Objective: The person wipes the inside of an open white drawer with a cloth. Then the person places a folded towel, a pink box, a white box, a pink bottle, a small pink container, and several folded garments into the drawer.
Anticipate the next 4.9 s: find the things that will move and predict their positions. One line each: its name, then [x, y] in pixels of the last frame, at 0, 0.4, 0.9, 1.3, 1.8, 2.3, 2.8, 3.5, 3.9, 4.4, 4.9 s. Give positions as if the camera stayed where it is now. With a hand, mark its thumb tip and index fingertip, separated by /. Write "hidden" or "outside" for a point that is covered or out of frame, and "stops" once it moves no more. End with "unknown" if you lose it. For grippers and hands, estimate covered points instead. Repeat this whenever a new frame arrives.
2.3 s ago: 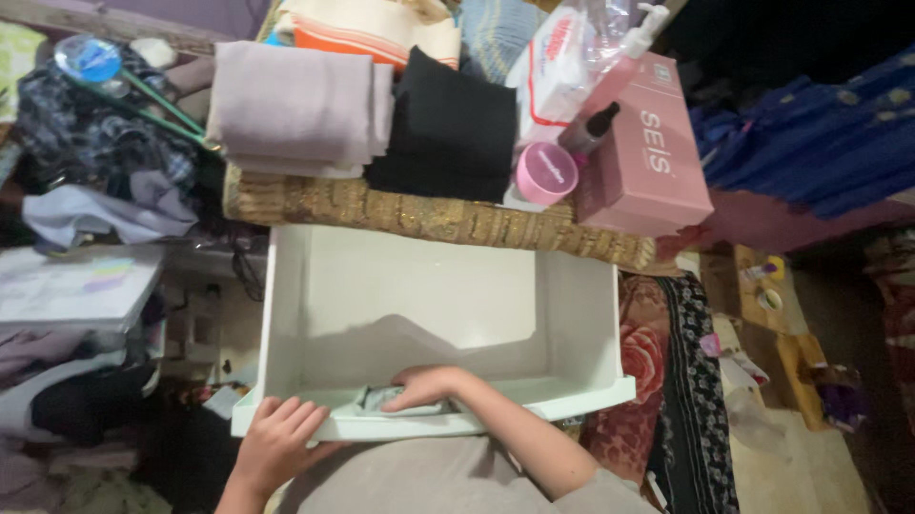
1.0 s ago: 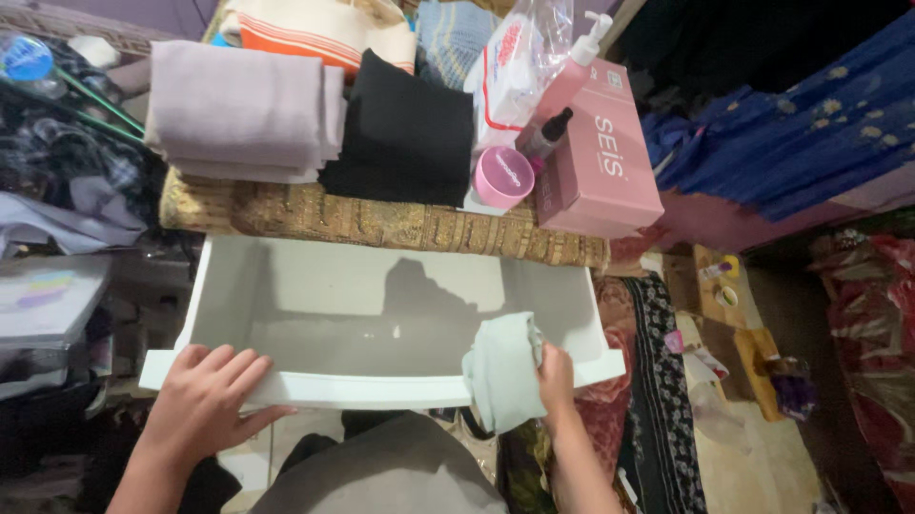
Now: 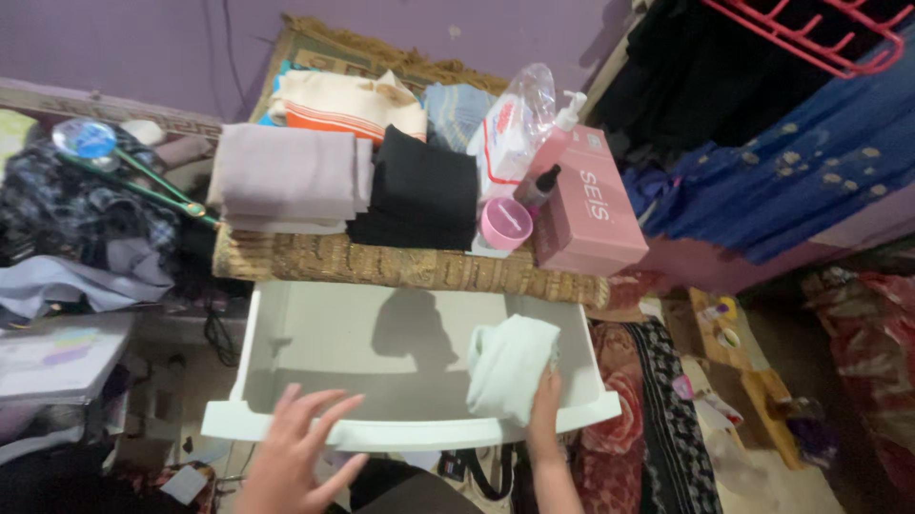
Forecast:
pale green cloth: [510, 368] [416, 361] [450, 350] [448, 338] [198, 324] [204, 303] [240, 324] [274, 311] [276, 334] [267, 330] [267, 330]
pink SEIS box: [586, 200] [586, 200] [586, 200] [586, 200] [586, 200] [586, 200] [586, 200] [586, 200] [586, 200] [593, 204] [607, 246]
left hand: [358, 452]/[353, 390] [431, 430]/[391, 351] [469, 406]/[424, 323] [452, 385]/[416, 333] [157, 357]/[162, 303] [132, 338]/[179, 265] [205, 328]/[204, 302] [283, 346]/[269, 283] [252, 363]/[276, 316] [429, 361]/[444, 301] [544, 295]/[542, 295]
right hand: [543, 367]/[531, 357] [437, 382]/[429, 355] [442, 374]/[445, 317] [445, 366]/[446, 316] [295, 347]/[273, 297] [298, 318]/[270, 268] [278, 347]/[272, 304] [371, 340]/[377, 297] [619, 266]/[613, 258] [640, 250]/[630, 254] [665, 305]/[642, 297]

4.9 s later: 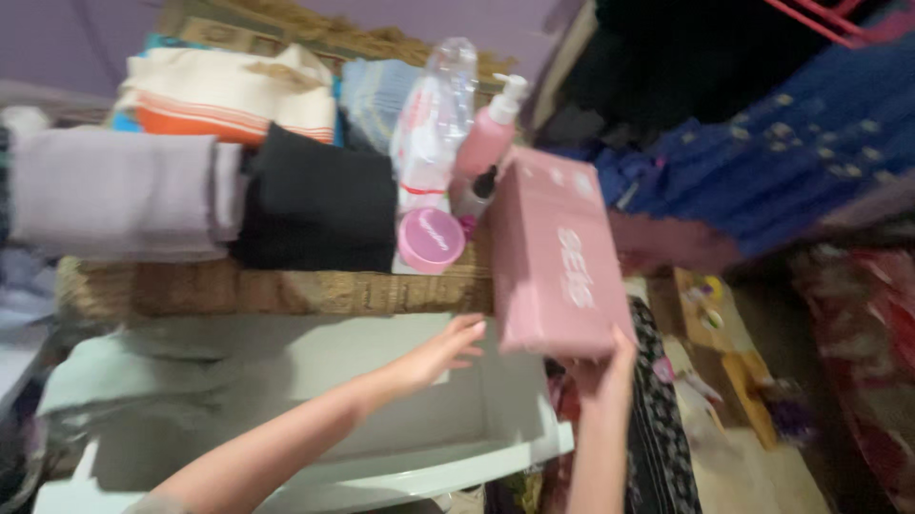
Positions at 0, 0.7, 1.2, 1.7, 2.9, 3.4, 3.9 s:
pink SEIS box: [560, 257] [565, 372] [469, 405] [383, 388] [366, 358] [369, 358] [324, 338]
left hand: [475, 329]/[483, 320] [439, 330]/[459, 353] [371, 368]/[382, 351] [276, 372]/[265, 329] [303, 318]/[311, 320] [346, 356]/[323, 318] [342, 371]/[316, 324]
right hand: [620, 330]/[599, 316] [580, 382]/[561, 377] [550, 372]/[536, 373] [493, 348]/[481, 353] [425, 316]/[420, 319] [427, 360]/[426, 363] [398, 290]/[394, 288]

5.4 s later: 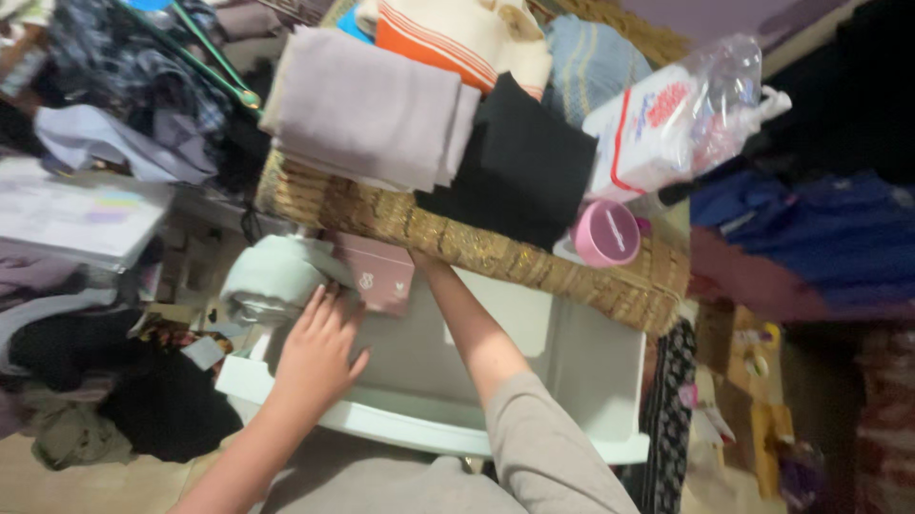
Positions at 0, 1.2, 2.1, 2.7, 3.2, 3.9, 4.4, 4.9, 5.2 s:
pink SEIS box: [375, 271] [393, 276] stops
small round pink jar: [606, 233] [606, 233] [611, 237] [671, 260] [667, 258] stops
plastic pack of cotton pads: [669, 121] [669, 121] [669, 121] [669, 121] [695, 112] [611, 344] [443, 374] [360, 383] [321, 356]
left hand: [369, 350]/[359, 297] [430, 408]/[409, 406] [509, 411]/[494, 408] [598, 361]/[599, 326] [712, 187]/[672, 112] [560, 355]/[585, 300] [398, 388]/[404, 332] [354, 358]/[359, 335] [368, 365]/[350, 370]
right hand: [402, 217]/[407, 197] [496, 425]/[503, 451] [599, 263]/[676, 238] [670, 280]/[720, 267] [667, 284]/[721, 267] [649, 403]/[689, 294] [454, 399]/[438, 356] [386, 410]/[356, 357] [391, 399]/[362, 354]

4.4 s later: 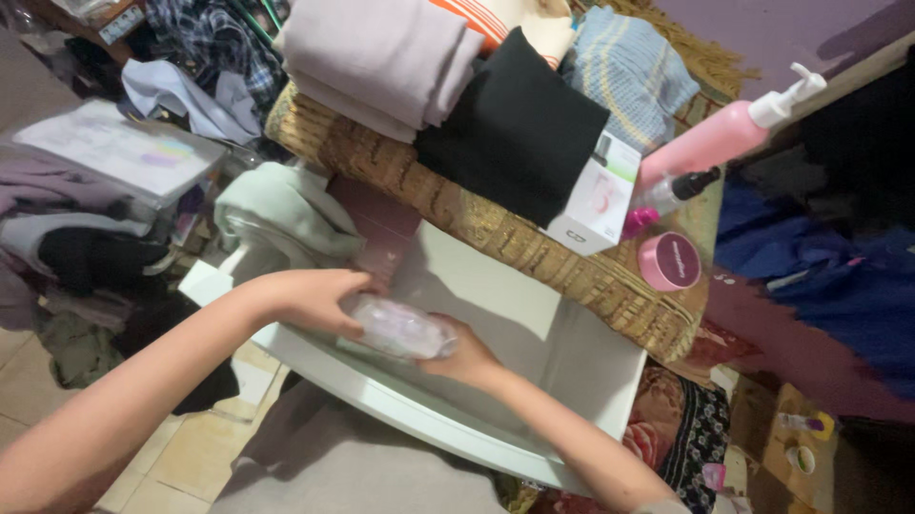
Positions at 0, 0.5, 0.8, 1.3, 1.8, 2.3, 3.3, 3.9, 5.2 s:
plastic pack of cotton pads: [400, 328] [318, 317] [296, 294] [280, 291] [279, 300] stops
small white box: [598, 194] [598, 194] [598, 194] [598, 194] [597, 197] [570, 313] [389, 315] [370, 295] [323, 293]
left hand: [355, 333]/[378, 288] [316, 289]/[329, 274] [339, 314]/[323, 318] [343, 333]/[330, 321] [386, 340]/[381, 312] [414, 352]/[434, 293] [351, 341]/[345, 266] [343, 328]/[317, 326] [336, 331]/[319, 330]
right hand: [414, 364]/[409, 322] [348, 364]/[332, 307] [359, 359]/[342, 310] [487, 280]/[498, 257] [533, 252]/[590, 208] [534, 370]/[594, 337] [415, 358]/[401, 296] [392, 332]/[378, 277] [367, 326]/[350, 295]

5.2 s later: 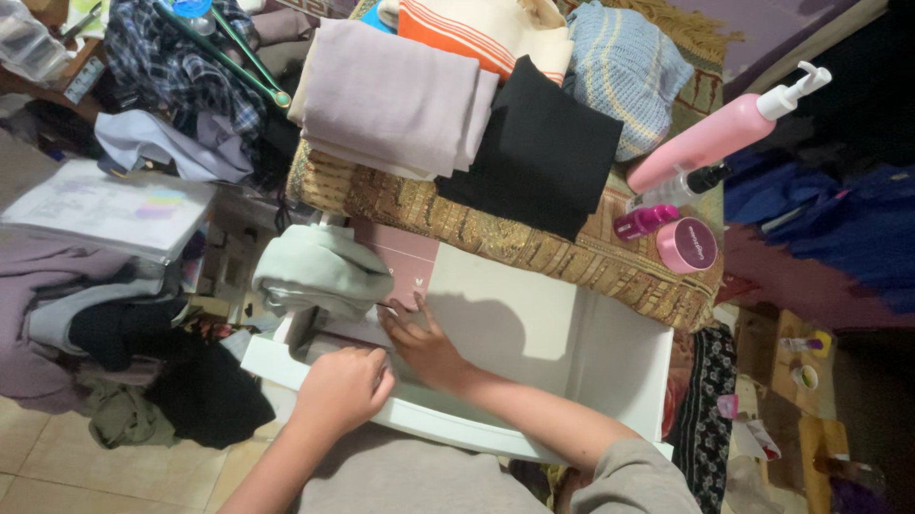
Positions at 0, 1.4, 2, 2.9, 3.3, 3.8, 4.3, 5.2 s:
pale green cloth: [320, 273] [320, 273] [320, 273] [320, 273] [320, 273] [320, 273] [320, 273] [306, 286]
small white box: [357, 328] [373, 348] stops
pink pump bottle: [706, 141] [702, 138] [620, 308] [459, 327] [425, 285] [386, 230] [365, 230] [354, 226]
left hand: [388, 372]/[371, 373] [399, 354]/[400, 309] [400, 362]/[420, 324] [458, 328]/[449, 284] [415, 350]/[403, 301] [373, 332]/[363, 302] [360, 353]/[345, 298] [370, 372]/[371, 322]
right hand: [406, 352]/[384, 325] [712, 116]/[765, 92] [615, 348]/[738, 293] [462, 346]/[466, 323] [431, 287]/[431, 267] [373, 234]/[405, 208] [364, 235]/[371, 209] [348, 231]/[368, 209]

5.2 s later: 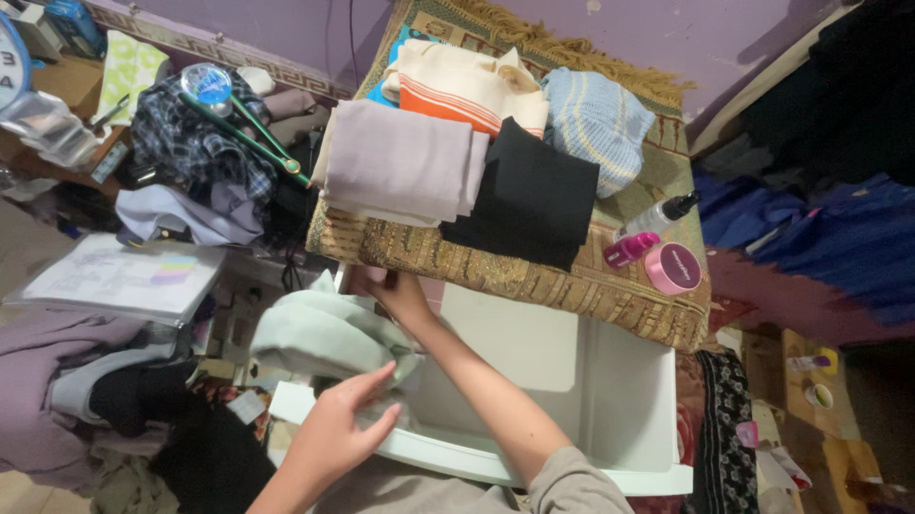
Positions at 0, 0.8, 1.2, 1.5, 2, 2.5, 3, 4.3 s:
pale green cloth: [329, 336] [341, 349] [344, 349] [345, 349] [349, 347] [329, 343] [327, 348] [318, 350]
clear spray bottle with black cap: [658, 217] [658, 217] [658, 217] [658, 217] [658, 217] [718, 202] [421, 377] [404, 295]
left hand: [395, 410]/[392, 363] [347, 362]/[330, 317] [350, 352]/[313, 300] [346, 351]/[306, 301] [369, 344]/[338, 299] [383, 376]/[362, 330] [388, 386]/[370, 346] [423, 331]/[413, 289]
right hand: [364, 283]/[380, 262] [388, 303]/[398, 274] [360, 299]/[383, 264] [385, 301]/[396, 284] [674, 233]/[726, 210] [707, 199]/[736, 185] [447, 381]/[417, 369] [416, 301]/[416, 278]

